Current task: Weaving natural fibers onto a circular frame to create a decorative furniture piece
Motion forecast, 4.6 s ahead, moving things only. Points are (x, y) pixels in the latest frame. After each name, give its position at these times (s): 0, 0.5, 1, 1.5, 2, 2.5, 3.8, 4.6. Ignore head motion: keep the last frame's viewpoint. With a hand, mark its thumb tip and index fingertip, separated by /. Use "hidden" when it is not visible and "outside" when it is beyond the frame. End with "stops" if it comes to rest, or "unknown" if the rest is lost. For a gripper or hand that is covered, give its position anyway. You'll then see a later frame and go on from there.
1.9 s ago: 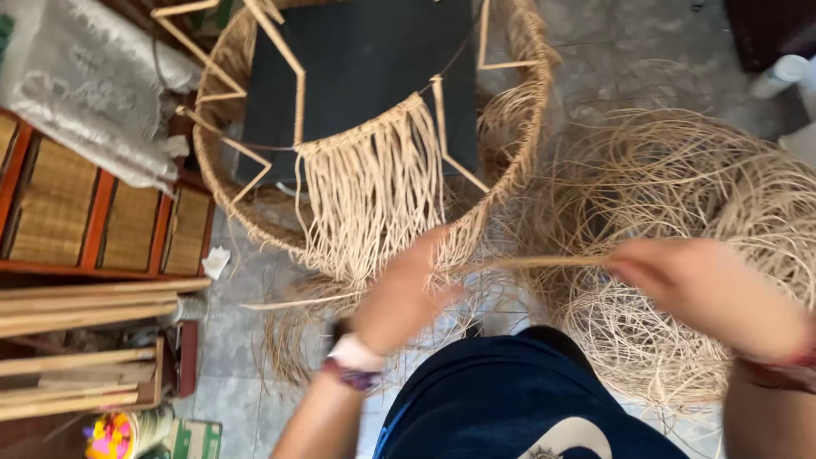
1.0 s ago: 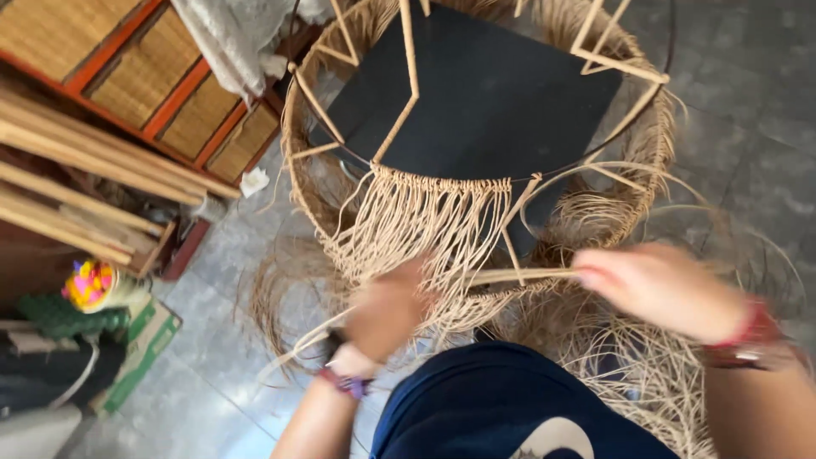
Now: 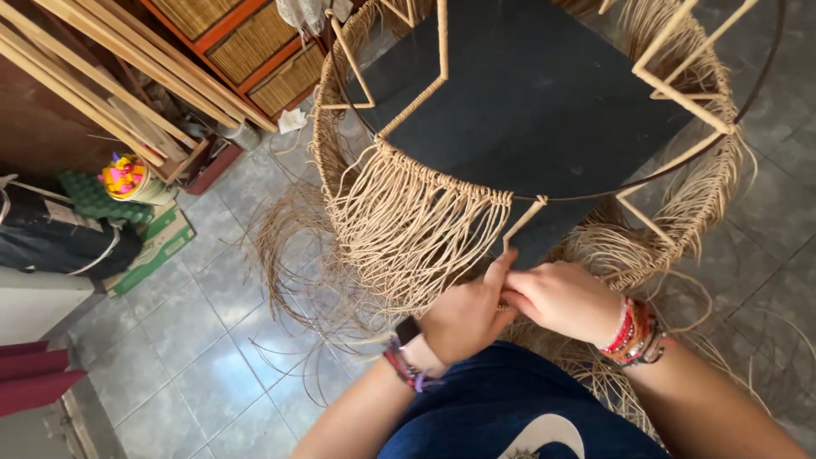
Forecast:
long tan fiber strand: (505, 291) (484, 267) (529, 227) (509, 199) (518, 208) (530, 214) (514, 230) (512, 230)
left hand: (516, 314)/(511, 258) (422, 276)/(425, 275) (478, 286)/(491, 278) (521, 229)/(509, 210) (515, 246)/(517, 252) (521, 204)/(521, 201) (512, 285)/(514, 270) (516, 321)/(517, 343)
right hand: (507, 298)/(509, 297) (563, 271)/(541, 261) (578, 227)/(569, 233) (520, 188)/(525, 199) (521, 225)/(530, 181) (535, 233)/(534, 227) (524, 237)/(521, 237) (518, 237)/(515, 239)

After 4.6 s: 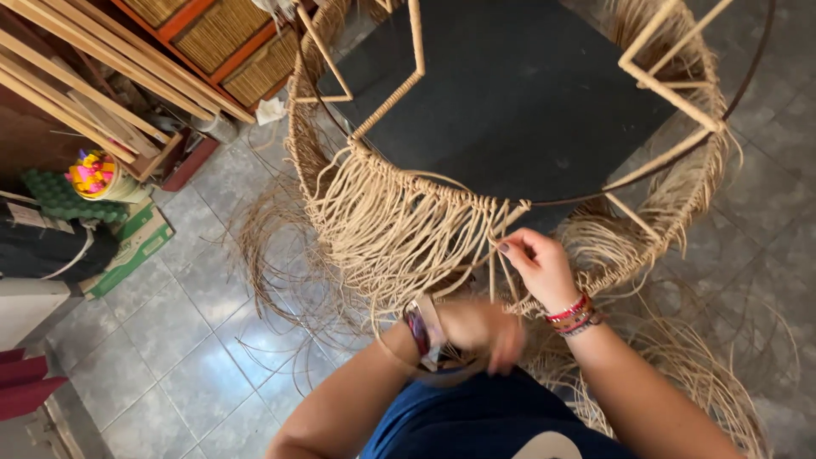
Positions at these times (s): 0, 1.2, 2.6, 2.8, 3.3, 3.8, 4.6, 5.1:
long tan fiber strand: (497, 238) (492, 231) (491, 234) (487, 237) (487, 229) (491, 206) (493, 240) (465, 235)
left hand: (501, 336)/(504, 357) (485, 345)/(473, 347) (469, 332)/(455, 350) (486, 260)/(480, 280) (488, 229)/(489, 228) (477, 130)/(472, 141) (491, 266)/(510, 273) (411, 294)/(440, 266)
right hand: (503, 245)/(500, 247) (499, 239)/(495, 242) (489, 249)/(488, 244) (488, 246)/(485, 242) (499, 240)/(487, 248) (507, 251)/(499, 247) (486, 303)/(481, 309) (469, 334)/(472, 313)

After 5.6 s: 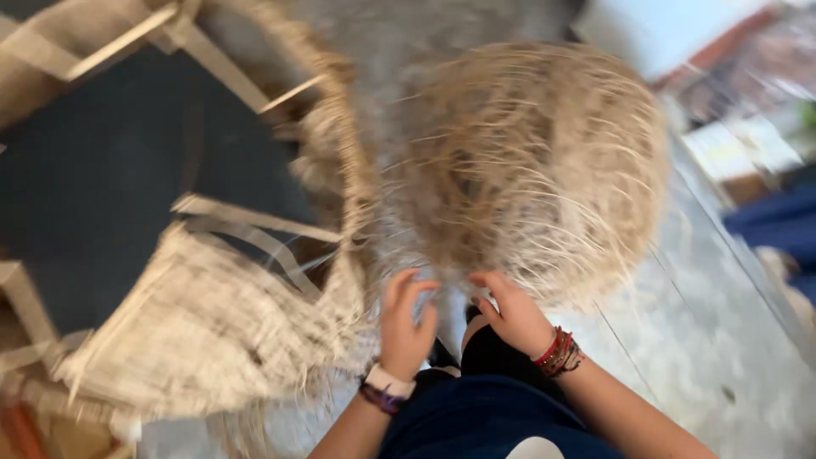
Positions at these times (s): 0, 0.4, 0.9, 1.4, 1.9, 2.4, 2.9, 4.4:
long tan fiber strand: hidden hidden (589, 216) (646, 259) (667, 307) (728, 353) (745, 398) (748, 373)
left hand: (428, 304)/(437, 288) (605, 266)/(625, 250) (576, 230)/(581, 229) (643, 215)/(665, 221) (694, 351)/(686, 366) (698, 244)/(721, 252) (728, 414)/(716, 435) outside
right hand: (479, 300)/(471, 281) (620, 283)/(625, 252) (606, 212)/(600, 209) (642, 293)/(648, 282) (693, 300)/(654, 291) (760, 407)/(733, 413) (769, 341)/(731, 330) (802, 405)/(735, 382)

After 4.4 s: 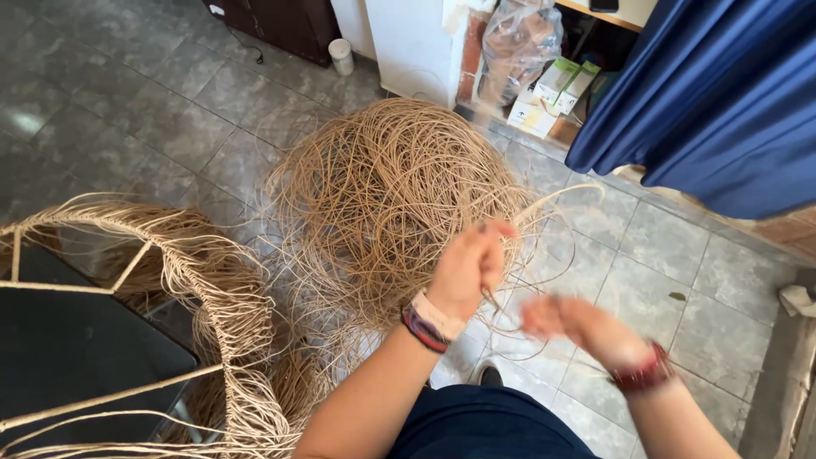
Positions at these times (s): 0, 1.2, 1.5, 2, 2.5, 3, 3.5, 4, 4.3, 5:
long tan fiber strand: (493, 301) (510, 268) (490, 305) (499, 206) (485, 292) (478, 246) (489, 270) (536, 321) (497, 305) (353, 415)
left hand: (487, 219)/(515, 238) (491, 269)/(505, 256) (494, 246)/(509, 264) (473, 288)/(487, 271) (480, 248)/(487, 263) (487, 276)/(488, 248) (476, 234)/(505, 230) (527, 325)/(526, 317) (403, 359)/(399, 338) (372, 437)/(313, 385)
right hand: (560, 300)/(524, 308) (520, 303)/(518, 315) (508, 322)/(494, 318) (507, 218)/(492, 227) (505, 272)/(492, 261) (481, 251)/(475, 272) (500, 289)/(490, 313) (535, 317)/(535, 333) (609, 289)/(609, 296) (362, 409)/(361, 394)

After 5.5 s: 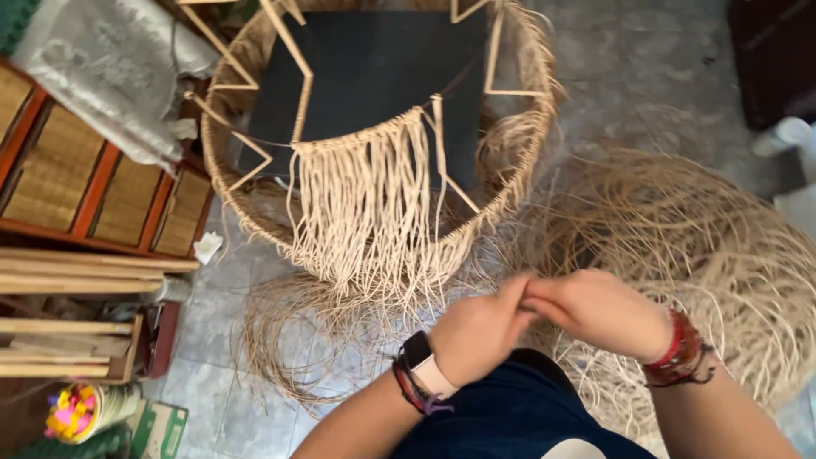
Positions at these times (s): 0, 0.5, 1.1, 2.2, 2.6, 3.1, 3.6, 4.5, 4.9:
long tan fiber strand: (525, 301) (469, 238) (445, 164) (438, 156) (456, 110) (423, 124) (446, 127) (451, 130) (447, 136)
left hand: (534, 317)/(530, 273) (482, 249)/(466, 215) (401, 213)/(402, 225) (390, 194)/(395, 189) (457, 143)/(465, 125) (460, 154)/(432, 134) (475, 168)/(473, 160) (472, 151)/(469, 144) (457, 164)/(470, 167)
right hand: (527, 309)/(529, 314) (476, 245)/(485, 252) (490, 139)/(471, 142) (501, 123)/(484, 127) (487, 100)/(470, 100) (423, 105)/(429, 107) (466, 139)/(446, 140) (465, 129)/(457, 133) (456, 132)/(454, 134)

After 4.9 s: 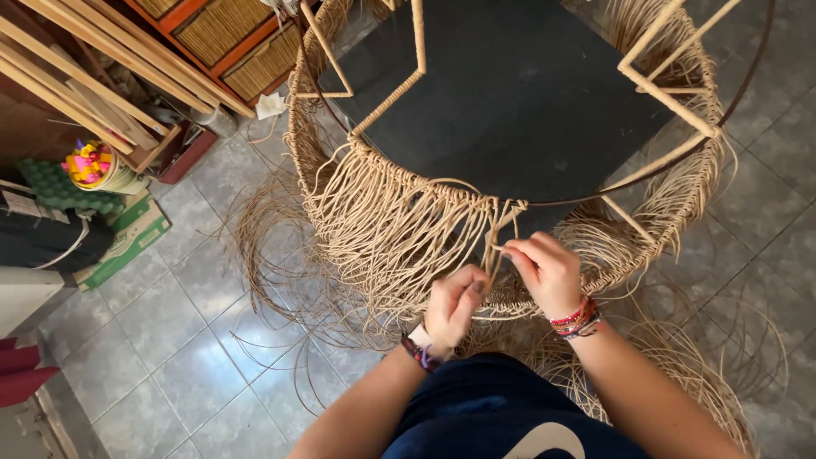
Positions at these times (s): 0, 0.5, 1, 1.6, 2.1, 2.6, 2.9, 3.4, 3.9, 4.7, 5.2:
long tan fiber strand: (496, 245) (499, 241) (497, 242) (493, 244) (491, 241) (490, 240) (489, 241) (488, 242) (485, 242) (498, 216) (499, 224)
left hand: (479, 284)/(490, 296) (514, 284)/(516, 292) (504, 264)/(520, 288) (518, 281)/(520, 293) (486, 342)/(471, 361) (481, 326)/(474, 343) (493, 264)/(504, 267) (482, 263)/(494, 272) (470, 316)/(476, 321) (485, 164)/(486, 171) (462, 122)/(470, 159)
right hand: (509, 248)/(505, 247) (514, 241)/(509, 246) (506, 244)/(501, 246) (504, 249)/(496, 248) (504, 248)/(497, 248) (500, 245)/(493, 245) (499, 248)/(490, 247) (499, 245)/(490, 244) (492, 247)/(481, 246) (517, 257)/(506, 243) (513, 260)/(499, 261)

